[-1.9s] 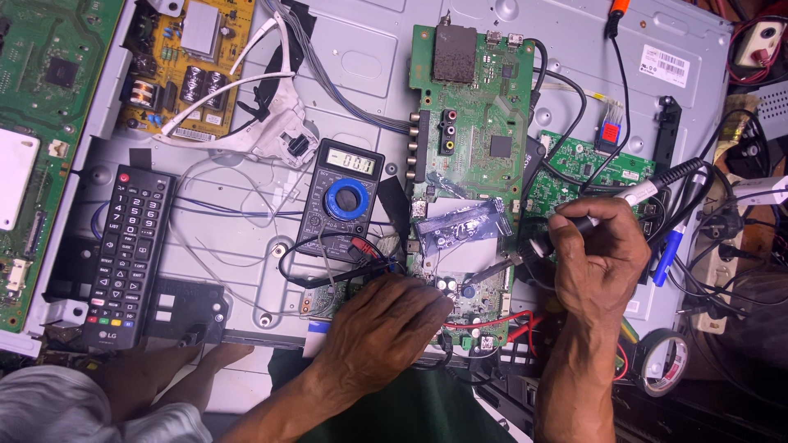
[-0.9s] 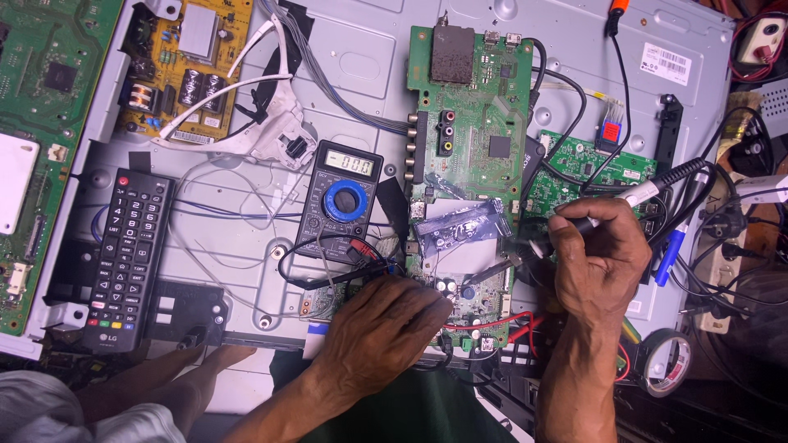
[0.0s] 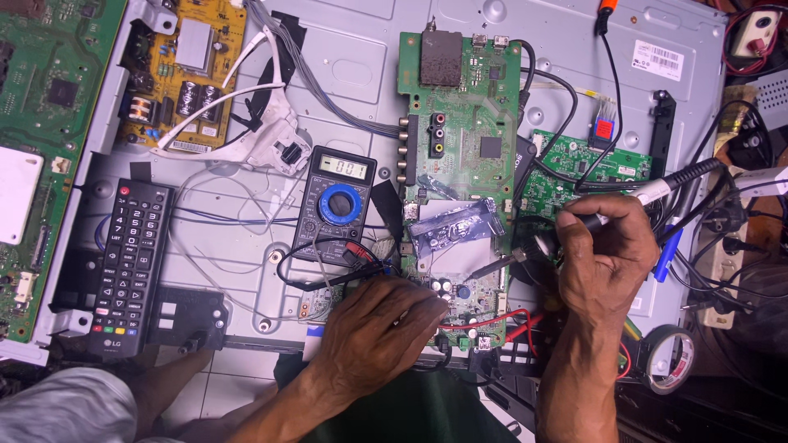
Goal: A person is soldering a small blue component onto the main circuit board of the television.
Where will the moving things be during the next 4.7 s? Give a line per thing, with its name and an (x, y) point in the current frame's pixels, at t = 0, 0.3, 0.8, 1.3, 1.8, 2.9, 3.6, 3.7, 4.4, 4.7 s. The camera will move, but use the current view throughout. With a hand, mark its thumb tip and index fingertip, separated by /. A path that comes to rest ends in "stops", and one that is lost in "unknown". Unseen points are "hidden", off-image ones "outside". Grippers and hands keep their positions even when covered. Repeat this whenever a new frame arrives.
black and white soldering iron: (591, 221) (613, 227) (628, 232) (639, 236) (635, 235) (645, 235) (644, 236) (644, 236) (636, 231) (643, 232)
left hand: (442, 315)/(443, 307) (443, 314)/(441, 311) (384, 299)/(395, 289) (453, 355)/(430, 333) (417, 355)/(414, 343) (485, 359)/(475, 339) (448, 290)/(445, 267) (447, 291)/(445, 265) (389, 321)/(408, 279) (426, 302)/(429, 281)
right hand: (573, 221)/(577, 218) (606, 218)/(622, 215) (634, 223)/(649, 216) (642, 227)/(656, 218) (635, 227)/(648, 218) (646, 228)/(661, 219) (647, 227)/(665, 217) stops

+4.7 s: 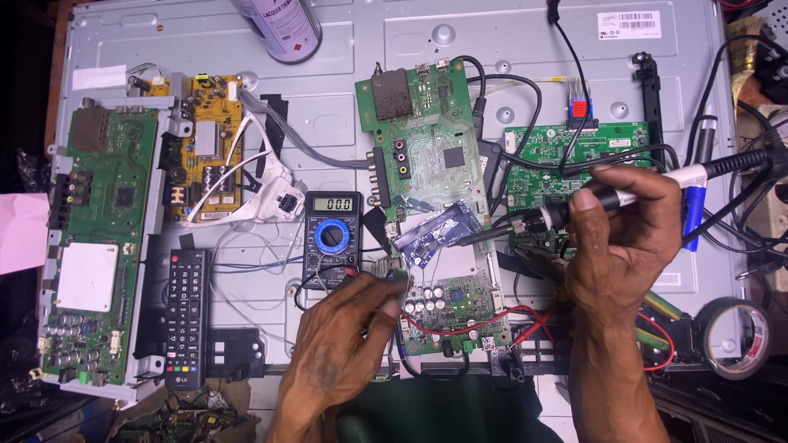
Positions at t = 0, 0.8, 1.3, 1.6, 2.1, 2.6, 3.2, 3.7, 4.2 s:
black and white soldering iron: (586, 206) (597, 203) (597, 205) (598, 207) (598, 203) (560, 199) (589, 202) stops
small silvery anti-static bag: (436, 235) (431, 205) (435, 208) (436, 228) stops
left hand: (396, 309)/(408, 290) (427, 264)/(419, 266) (421, 269)/(412, 275) (418, 280)/(424, 266) (426, 286)/(422, 281) (431, 270)/(420, 294) (427, 303)/(421, 288) (416, 329)/(432, 316) (417, 338)/(426, 325)
right hand: (585, 197)/(605, 183) (600, 194)/(623, 181) (599, 194)/(624, 182) (601, 194)/(626, 182) (598, 193)/(622, 180) (556, 201)/(579, 197) (589, 196)/(616, 197) (590, 191)/(615, 194) (592, 192)/(617, 191)

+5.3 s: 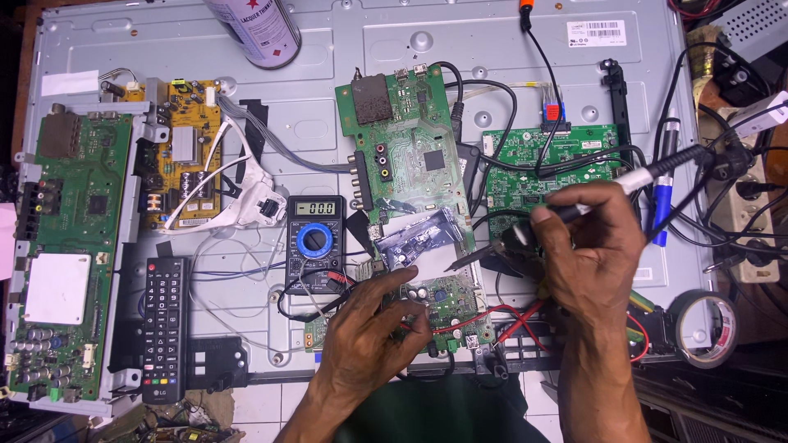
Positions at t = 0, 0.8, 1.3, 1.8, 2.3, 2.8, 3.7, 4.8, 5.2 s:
black and white soldering iron: (554, 218) (541, 223) (535, 224) (518, 225) (516, 225) (514, 227) (511, 225) (532, 223) (540, 223)
right hand: (543, 213)/(557, 208) (524, 219)/(534, 219) (521, 221)/(531, 218) (504, 225)/(509, 222) (502, 226)/(507, 223) (501, 226)/(509, 223) (497, 225)/(503, 222) (521, 219)/(531, 213) (531, 218)/(543, 211)

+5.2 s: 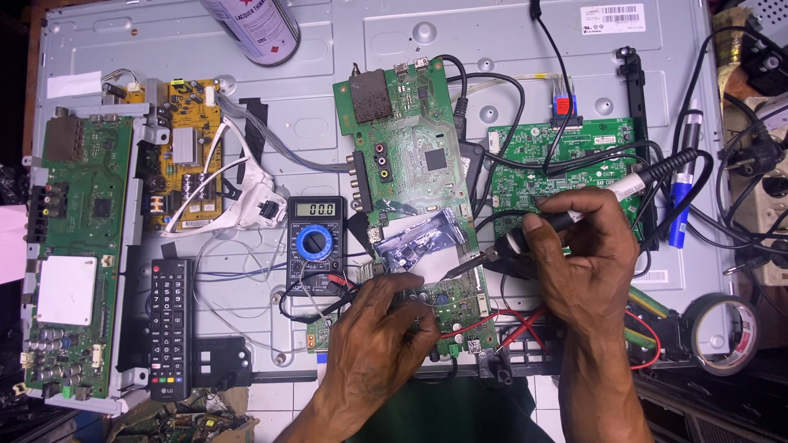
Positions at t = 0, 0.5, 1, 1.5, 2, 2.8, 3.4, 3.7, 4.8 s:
black and white soldering iron: (545, 226) (552, 227) (553, 222) (577, 216) (586, 227) (552, 206) (490, 212) (501, 204) (513, 39)
left hand: (426, 316)/(423, 321) (427, 318)/(422, 319) (422, 325)/(417, 321) (378, 320)/(384, 303) (380, 335)/(390, 325) (401, 282)/(404, 236) (403, 286)/(405, 254) (415, 293)/(406, 250) (410, 267)/(407, 232)
right hand: (537, 221)/(549, 214) (542, 220)/(557, 213) (548, 215)/(566, 206) (574, 215)/(607, 184) (589, 257)/(623, 175) (528, 256)/(519, 256) (496, 264)/(497, 234) (519, 259)/(520, 245) (508, 133)/(499, 78)

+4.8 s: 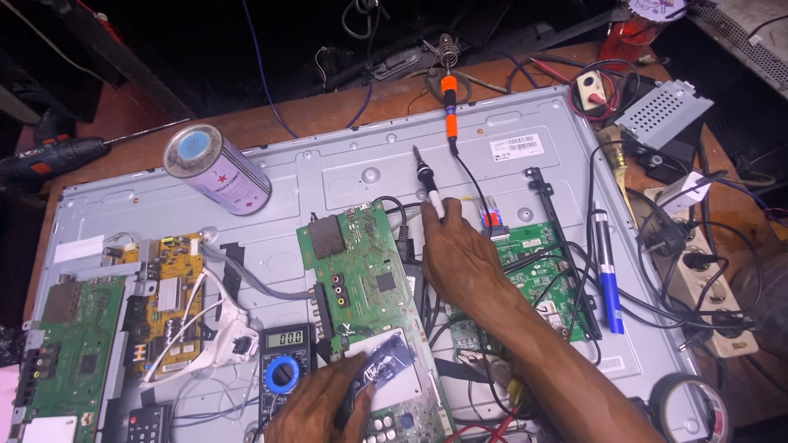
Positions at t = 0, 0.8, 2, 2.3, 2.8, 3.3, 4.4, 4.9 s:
blue spool of solder wire: (282, 374) (282, 374) (255, 404) outside outside outside outside outside
left hand: (370, 392)/(365, 357) outside/(309, 421) (255, 440)/(234, 403) outside outside outside outside outside
right hand: (443, 254)/(429, 210) (394, 418)/(371, 393) outside/(368, 438) outside outside outside outside outside

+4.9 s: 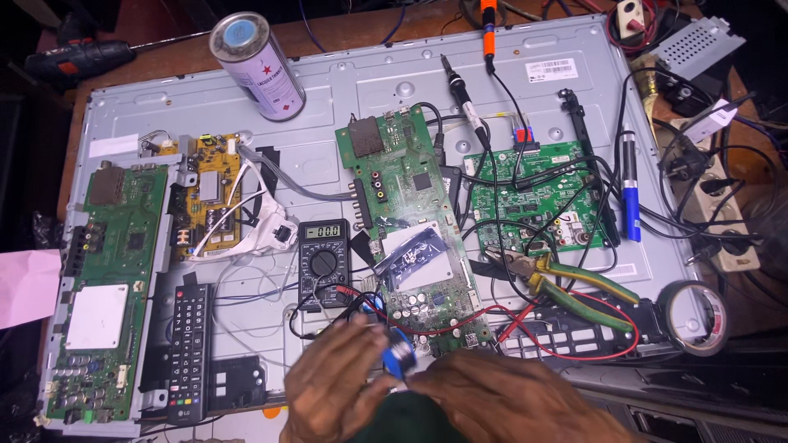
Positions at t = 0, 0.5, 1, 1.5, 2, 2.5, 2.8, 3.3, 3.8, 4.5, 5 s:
blue spool of solder wire: (398, 352) (405, 422) (386, 370) (357, 312) (290, 390) (319, 410) (316, 347) (302, 269) (310, 264) stops
left hand: (395, 389)/(380, 349) (402, 441)/(388, 407) (385, 406)/(364, 348) (348, 376)/(320, 316) outside/(244, 430) outside (321, 409)/(288, 363) (316, 296)/(299, 262) (327, 284)/(310, 251) (392, 312)/(380, 304) (365, 314)/(350, 303)
right hand: (437, 411)/(401, 390) (408, 395)/(402, 392) (405, 350)/(393, 340) (363, 371)/(367, 277) outside/(288, 385) outside/(323, 420) (386, 429)/(379, 351) (402, 346)/(395, 285) (400, 306)/(392, 262) (474, 279)/(503, 307) (558, 275)/(588, 301)

